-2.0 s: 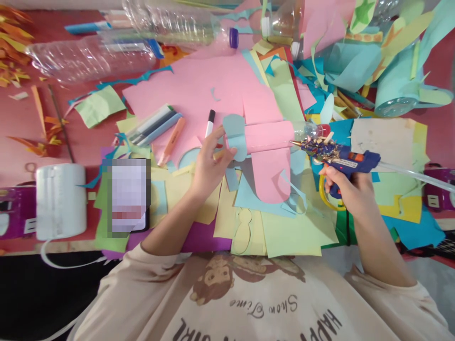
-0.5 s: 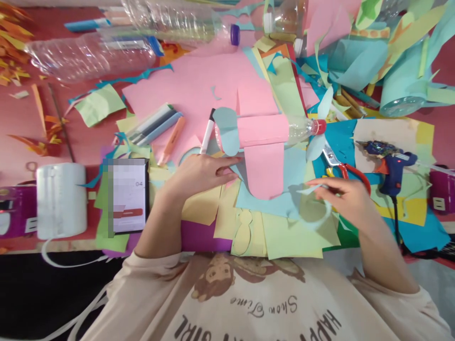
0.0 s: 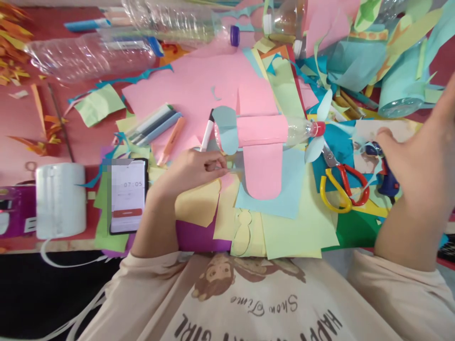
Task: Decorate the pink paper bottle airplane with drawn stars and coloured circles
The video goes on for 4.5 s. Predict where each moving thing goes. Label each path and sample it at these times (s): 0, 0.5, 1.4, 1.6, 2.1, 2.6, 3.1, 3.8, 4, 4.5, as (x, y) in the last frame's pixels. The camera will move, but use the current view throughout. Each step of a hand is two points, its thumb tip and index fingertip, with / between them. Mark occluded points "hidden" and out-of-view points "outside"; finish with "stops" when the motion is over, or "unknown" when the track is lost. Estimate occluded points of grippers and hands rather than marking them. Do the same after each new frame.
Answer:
pink paper bottle airplane: (262, 132) (262, 132) (263, 131) (262, 131) (262, 130) (261, 131) (258, 133) (259, 133) (264, 139) (265, 142)
light blue paper strip: (289, 189) (266, 187) (264, 137) (263, 138) (263, 138) (261, 138) (258, 141) (259, 142) (264, 147) (264, 149)
left hand: (223, 169)/(222, 171) (256, 184)/(245, 192) (231, 135)/(220, 103) (241, 140)/(228, 110) (240, 137)/(226, 112) (241, 135)/(229, 114) (248, 148)/(232, 114) (244, 144)/(227, 116) (254, 154)/(231, 121) (257, 151)/(231, 124)
right hand: (370, 133)/outside (277, 181)/(278, 183) (282, 130)/(285, 140) (282, 132)/(284, 140) (282, 133)/(284, 141) (283, 134)/(276, 121) (277, 140)/(277, 126) (281, 139)/(278, 126) (274, 147)/(276, 136) (264, 151)/(275, 136)

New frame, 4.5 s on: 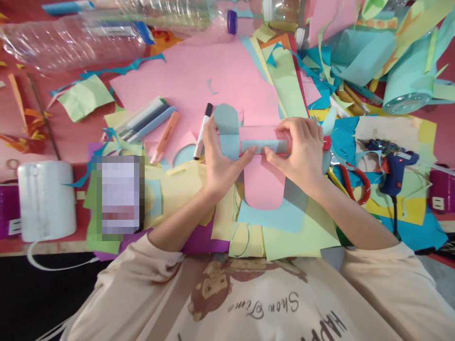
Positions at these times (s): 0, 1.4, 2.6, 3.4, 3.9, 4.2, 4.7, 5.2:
pink paper bottle airplane: (264, 139) (264, 139) (265, 139) (265, 139) (268, 135) (262, 118) (259, 114) (258, 106)
light blue paper strip: (263, 147) (264, 146) (263, 147) (265, 147) (268, 142) (261, 128) (258, 125) (257, 110)
orange marker: (166, 134) (166, 134) (166, 134) (166, 134) (166, 134) (166, 134) (174, 121) (177, 106)
left hand: (256, 149)/(228, 120) (260, 153)/(229, 122) (252, 150)/(230, 128) (242, 146)/(229, 126) (235, 141)/(231, 116) (191, 114)/(180, 103) (177, 127)/(169, 128) (185, 112)/(181, 110)
right hand: (263, 148)/(275, 133) (265, 146)/(276, 133) (266, 148)/(276, 131) (290, 145)/(275, 134) (300, 148)/(296, 124) (295, 131)/(290, 104) stops

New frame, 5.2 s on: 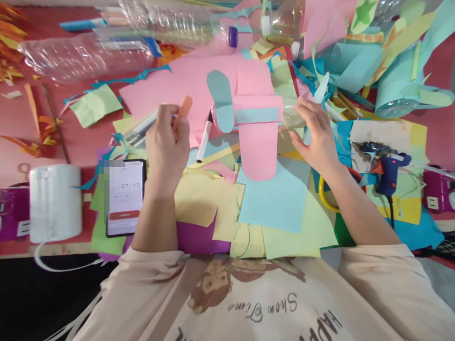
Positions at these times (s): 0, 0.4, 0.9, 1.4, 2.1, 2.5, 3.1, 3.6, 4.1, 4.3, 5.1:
orange marker: (182, 113) (269, 171) (255, 159) (169, 135) stops
white marker with green end: (140, 127) (140, 127) (140, 127) (140, 127) (155, 121) (242, 133) (287, 186) (289, 188) (295, 165) (301, 160) (295, 164)
white marker with black cap: (205, 138) (205, 138) (205, 138) (205, 138) (205, 138) (205, 138) (205, 138) (205, 138) (208, 125) (194, 121) (186, 128)
left hand: (189, 118)/(186, 116) (255, 174)/(263, 171) (242, 164)/(251, 160) (151, 127)/(155, 118) (154, 134)/(149, 124) (224, 141)/(228, 135) (270, 186)/(274, 186) (269, 190)/(272, 192) (201, 147)/(209, 145) (192, 141)/(203, 138) (240, 156)/(247, 139)
right hand: (292, 132)/(287, 108) (261, 184)/(250, 155) (258, 181)/(250, 162) (268, 162)/(264, 156) (266, 164)/(260, 158) (260, 181)/(255, 161) (268, 184)/(251, 172) (271, 187)/(255, 177) (305, 156)/(283, 152) (308, 149)/(286, 148) (309, 152)/(279, 150)

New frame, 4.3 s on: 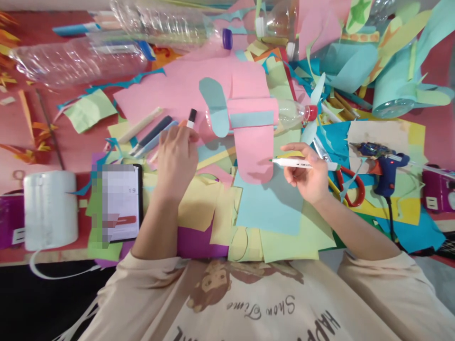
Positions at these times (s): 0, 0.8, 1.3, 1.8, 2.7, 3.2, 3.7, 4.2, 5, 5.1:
pink paper bottle airplane: (253, 115) (253, 115) (257, 127) (259, 134) (260, 135) (261, 138) stops
white marker with green end: (297, 164) (291, 168) (288, 176) (296, 167) (308, 155) (295, 181) (282, 164) (270, 166) (273, 167) (276, 167)
white marker with black cap: (190, 125) (183, 132) stops
left hand: (189, 145)/(200, 141) (237, 159)/(244, 142) (244, 169)/(248, 149) (248, 176)/(247, 155) (249, 181)/(253, 156) (252, 183)/(253, 157) (252, 183)/(254, 158) (252, 183)/(252, 161) (251, 183)/(255, 161) (252, 182)/(256, 159)
right hand: (305, 152)/(283, 151) (306, 156)/(276, 153) (285, 166)/(262, 168) (294, 156)/(276, 156) (304, 144)/(295, 156) (290, 174)/(274, 172) (271, 160)/(278, 169) (258, 164)/(262, 169) (263, 169)/(267, 173) (265, 168)/(269, 173)

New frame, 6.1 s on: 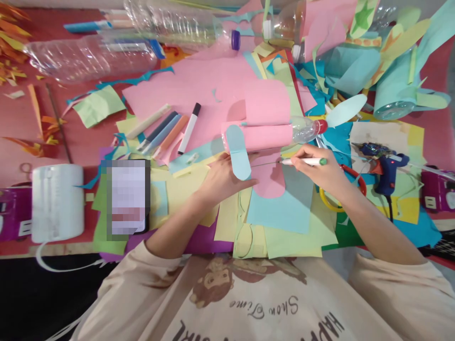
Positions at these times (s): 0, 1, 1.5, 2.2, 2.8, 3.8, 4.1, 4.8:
white marker with green end: (304, 162) (308, 168) (304, 173) (293, 187) (285, 199) (283, 200) (312, 169) (290, 162)
right hand: (290, 160)/(297, 168) (291, 163)/(294, 168) (287, 170)/(293, 174) (278, 184)/(283, 189) (272, 193)/(277, 199) (268, 200)/(266, 200) (296, 163)/(291, 168) (278, 163)/(274, 158)

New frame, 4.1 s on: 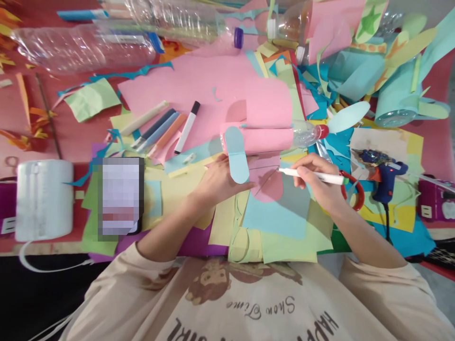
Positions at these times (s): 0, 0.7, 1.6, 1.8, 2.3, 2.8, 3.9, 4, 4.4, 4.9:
white marker with green end: (312, 175) (289, 167) (288, 169) (288, 170) (288, 175) (285, 186) (289, 179) (293, 170) stops
right hand: (296, 167)/(291, 173) (278, 167)/(273, 162) (277, 169)/(271, 165) (277, 171)/(270, 169) (274, 177)/(270, 176) (272, 188)/(268, 190) (277, 178)/(272, 179) (281, 170)/(275, 167) (278, 167)/(273, 161) (279, 168)/(274, 167)

